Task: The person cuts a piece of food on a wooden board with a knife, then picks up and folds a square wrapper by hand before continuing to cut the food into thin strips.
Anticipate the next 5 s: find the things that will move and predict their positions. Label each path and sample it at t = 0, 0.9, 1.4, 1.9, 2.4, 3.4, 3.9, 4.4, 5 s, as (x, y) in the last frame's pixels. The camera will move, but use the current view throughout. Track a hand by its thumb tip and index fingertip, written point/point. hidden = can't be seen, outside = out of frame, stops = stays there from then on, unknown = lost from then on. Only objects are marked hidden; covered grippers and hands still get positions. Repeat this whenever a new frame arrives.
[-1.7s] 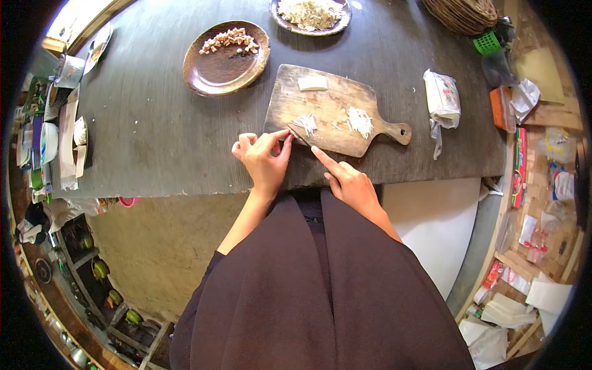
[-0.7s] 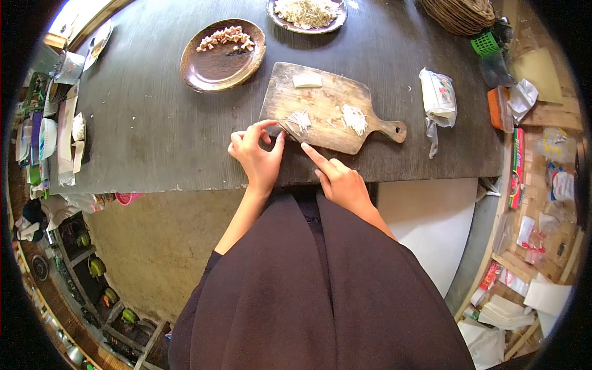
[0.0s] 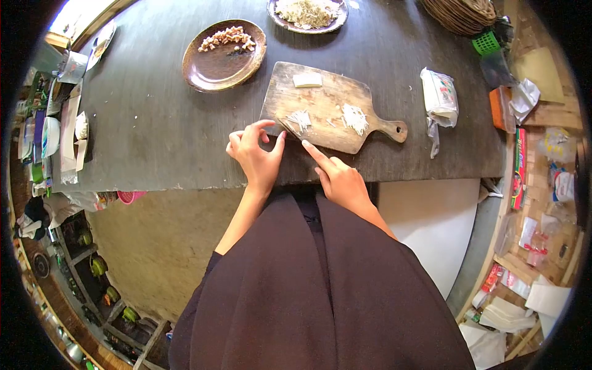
kitchen knife with dark handle: (298, 138) (331, 128) (348, 133) (352, 129) (368, 107) (372, 111) stops
pale square wrapper: (307, 80) (307, 80) (307, 80) (309, 79) (327, 92) (366, 148) (385, 149) (394, 148) (396, 152)
pile of thin white strips: (300, 120) (300, 120) (354, 118) stops
left hand: (280, 134)/(272, 122) (288, 120)/(290, 110) (302, 92)/(299, 70) (303, 88)/(304, 78) (322, 95)/(318, 91) (350, 148)/(368, 142) (376, 160)/(387, 151) (388, 151)/(390, 142) (388, 152)/(395, 143)
right hand: (316, 171)/(306, 142) (338, 157)/(338, 128) (355, 164)/(358, 134) (358, 165)/(359, 135) (381, 138)/(382, 106) (377, 139)/(372, 139) (391, 142)/(387, 141) (400, 148)/(400, 143) (399, 151)/(402, 145)

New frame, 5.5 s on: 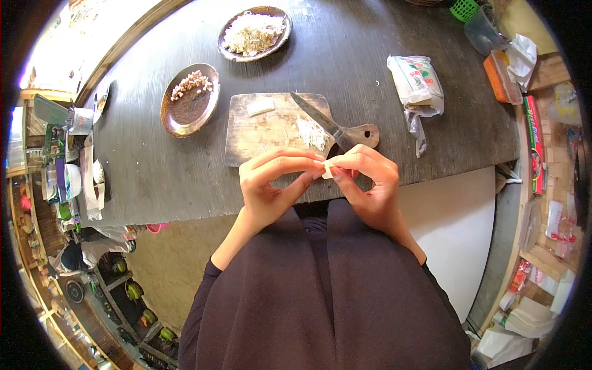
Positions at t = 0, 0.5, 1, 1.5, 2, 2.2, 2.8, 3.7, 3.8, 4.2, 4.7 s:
kitchen knife with dark handle: (327, 124) (327, 124) (327, 124) (327, 124) (327, 124) (327, 124) (327, 124) (328, 122) (331, 123) (296, 150) (273, 170)
pale square wrapper: (327, 170) (329, 167) (325, 160) (321, 164) (290, 162) (277, 166) (257, 150) (256, 146) (258, 146) (257, 146) (258, 154)
left hand: (316, 173)/(318, 162) (314, 170)/(316, 159) (325, 170)/(315, 152) (316, 171)/(314, 165) (287, 170)/(288, 166) (272, 171)/(269, 166) (236, 170)/(234, 167) (253, 148)/(250, 144) (252, 146)/(249, 141) (254, 153)/(250, 145) (254, 160)/(254, 153)
right hand: (328, 169)/(328, 163) (330, 173)/(329, 163) (331, 163)/(329, 157) (323, 163)/(324, 162) (295, 161)/(297, 159) (281, 166)/(283, 164) (261, 152)/(262, 149) (341, 155)/(344, 130) (346, 154)/(350, 129) (305, 186)/(312, 157) (287, 204)/(278, 178)

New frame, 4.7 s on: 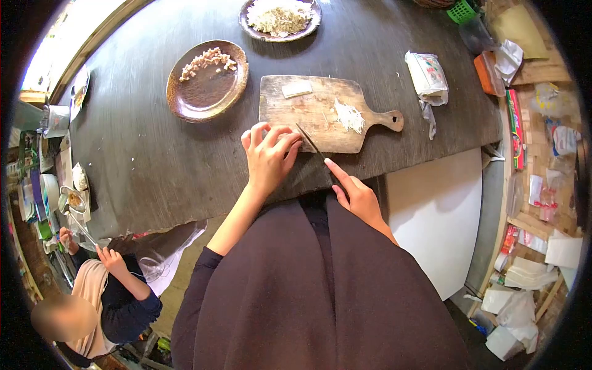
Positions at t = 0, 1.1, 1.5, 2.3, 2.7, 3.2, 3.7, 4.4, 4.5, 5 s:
right hand: (332, 187)/(330, 160) (326, 188)/(316, 164) (328, 193)/(321, 169) (326, 188)/(319, 164) stops

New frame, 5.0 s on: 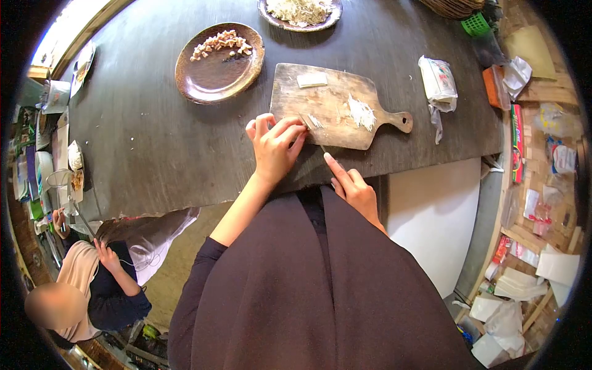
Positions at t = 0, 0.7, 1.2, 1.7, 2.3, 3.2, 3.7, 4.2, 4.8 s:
right hand: (331, 180)/(326, 156) (331, 182)/(327, 157) (328, 179)/(324, 155) (329, 185)/(325, 159) (329, 185)/(326, 159) (330, 192)/(325, 166) (331, 188)/(329, 162) (328, 193)/(323, 169) (328, 193)/(323, 168)

